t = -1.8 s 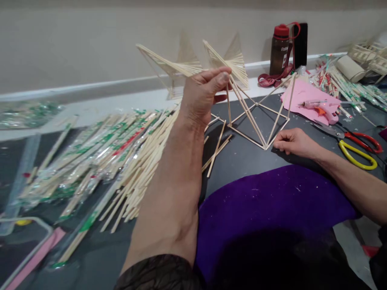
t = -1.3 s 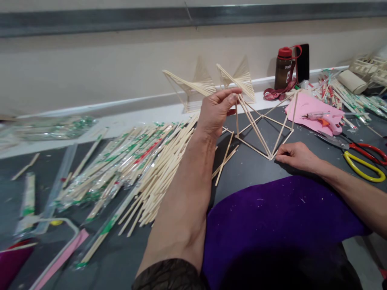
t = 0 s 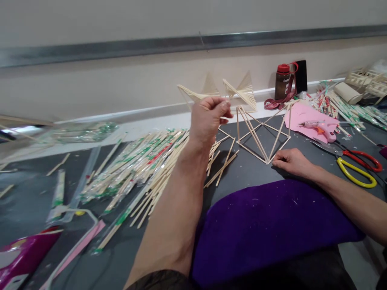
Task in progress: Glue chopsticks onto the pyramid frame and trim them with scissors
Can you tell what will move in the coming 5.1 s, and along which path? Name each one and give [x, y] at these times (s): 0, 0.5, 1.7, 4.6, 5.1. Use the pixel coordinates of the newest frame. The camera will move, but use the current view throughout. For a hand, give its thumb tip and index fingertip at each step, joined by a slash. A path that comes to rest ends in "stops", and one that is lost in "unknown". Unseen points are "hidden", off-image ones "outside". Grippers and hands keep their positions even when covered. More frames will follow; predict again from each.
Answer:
left hand: [229, 99]/[224, 106] [231, 103]/[230, 111] [228, 110]/[226, 108] [238, 118]/[239, 115] [238, 118]/[239, 115]

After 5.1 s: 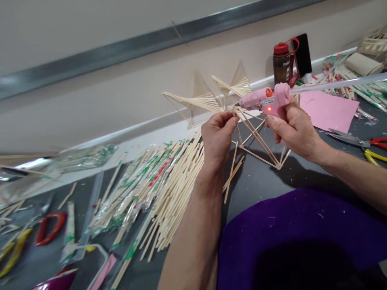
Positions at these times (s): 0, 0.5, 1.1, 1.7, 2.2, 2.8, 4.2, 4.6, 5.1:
wooden chopstick pyramid frame: [264, 137] [264, 137] [268, 131] [268, 131] [269, 131] [270, 133] [269, 142] stops
pink hot glue gun: hidden [271, 101] [354, 58] [348, 95] [351, 95] hidden [342, 116] stops
left hand: [238, 119]/[239, 115] [238, 119]/[238, 116] [242, 119]/[239, 115] [244, 122]/[240, 117] [242, 121]/[238, 116] [238, 118]/[236, 105] stops

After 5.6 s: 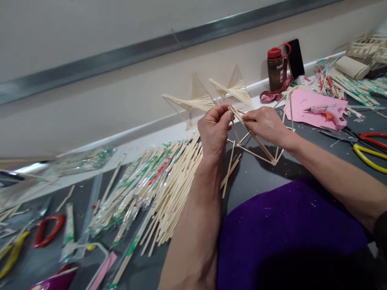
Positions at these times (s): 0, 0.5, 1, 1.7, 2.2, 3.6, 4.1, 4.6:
wooden chopstick pyramid frame: [264, 140] [265, 141] [265, 140] [265, 140] [264, 142] [260, 128] [263, 127] [266, 128]
left hand: [232, 112]/[232, 107] [233, 111]/[230, 104] [233, 113]/[233, 105] [236, 108]/[233, 106] [237, 108]/[229, 103] [266, 138]/[257, 134] [257, 159]/[260, 153] [258, 156]/[259, 149]
right hand: [248, 122]/[243, 130] [248, 122]/[244, 129] [248, 122]/[244, 129] [248, 122]/[243, 128] [246, 118]/[246, 125] [298, 127]/[289, 133] [301, 129]/[296, 124] [296, 132]/[293, 127]

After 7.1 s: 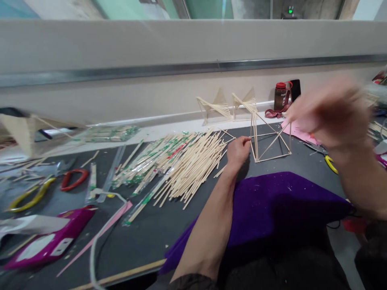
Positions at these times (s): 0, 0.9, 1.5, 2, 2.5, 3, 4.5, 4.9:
left hand: [246, 143]/[250, 140] [250, 109]/[250, 111] [252, 105]/[252, 111] [253, 110]/[253, 112] [250, 110]/[251, 109] [251, 104]/[250, 105] [244, 146]/[246, 142] [293, 164]/[298, 158]
right hand: [271, 108]/[267, 124] [290, 72]/[290, 91] [287, 77]/[285, 92] [280, 85]/[285, 100] [277, 89]/[280, 100] [280, 86]/[283, 100] [297, 133]/[299, 137] [278, 179]/[278, 186]

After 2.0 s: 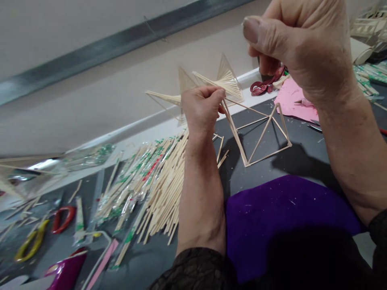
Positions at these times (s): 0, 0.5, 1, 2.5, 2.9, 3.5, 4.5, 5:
dark water bottle with red lid: [266, 74] [266, 74] [266, 74] [266, 74] [266, 74] [266, 74] [251, 51] outside
left hand: [224, 91]/[226, 95] [220, 91]/[224, 89] [218, 81]/[219, 83] [227, 147]/[231, 139] [294, 200]/[303, 177] [301, 193]/[310, 187] unknown
right hand: [240, 21]/[260, 60] [237, 34]/[248, 65] [235, 21]/[252, 62] [299, 113]/[303, 118] [277, 198]/[279, 206] [323, 51]/[321, 45] [251, 50]/[263, 40] outside

